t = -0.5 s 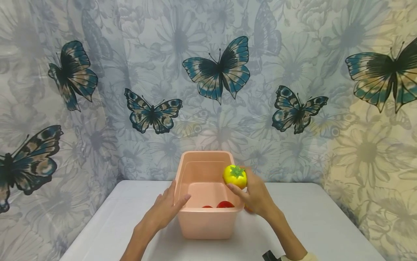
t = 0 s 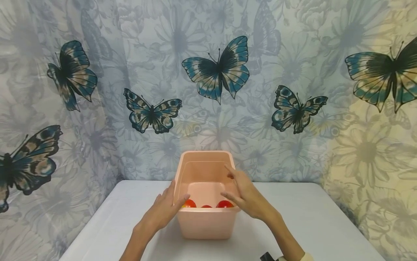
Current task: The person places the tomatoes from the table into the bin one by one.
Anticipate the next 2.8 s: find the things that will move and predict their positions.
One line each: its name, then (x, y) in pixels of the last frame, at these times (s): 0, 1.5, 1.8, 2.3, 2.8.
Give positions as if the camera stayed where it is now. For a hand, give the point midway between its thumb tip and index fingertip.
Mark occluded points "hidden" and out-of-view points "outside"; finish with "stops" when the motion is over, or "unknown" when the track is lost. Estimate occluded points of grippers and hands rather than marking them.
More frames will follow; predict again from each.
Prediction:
yellow pepper-like tomato with green stem: hidden (252, 203) (250, 200) (251, 200) (252, 180)
right hand: (227, 179) (257, 189) (255, 201) (256, 203) (259, 180)

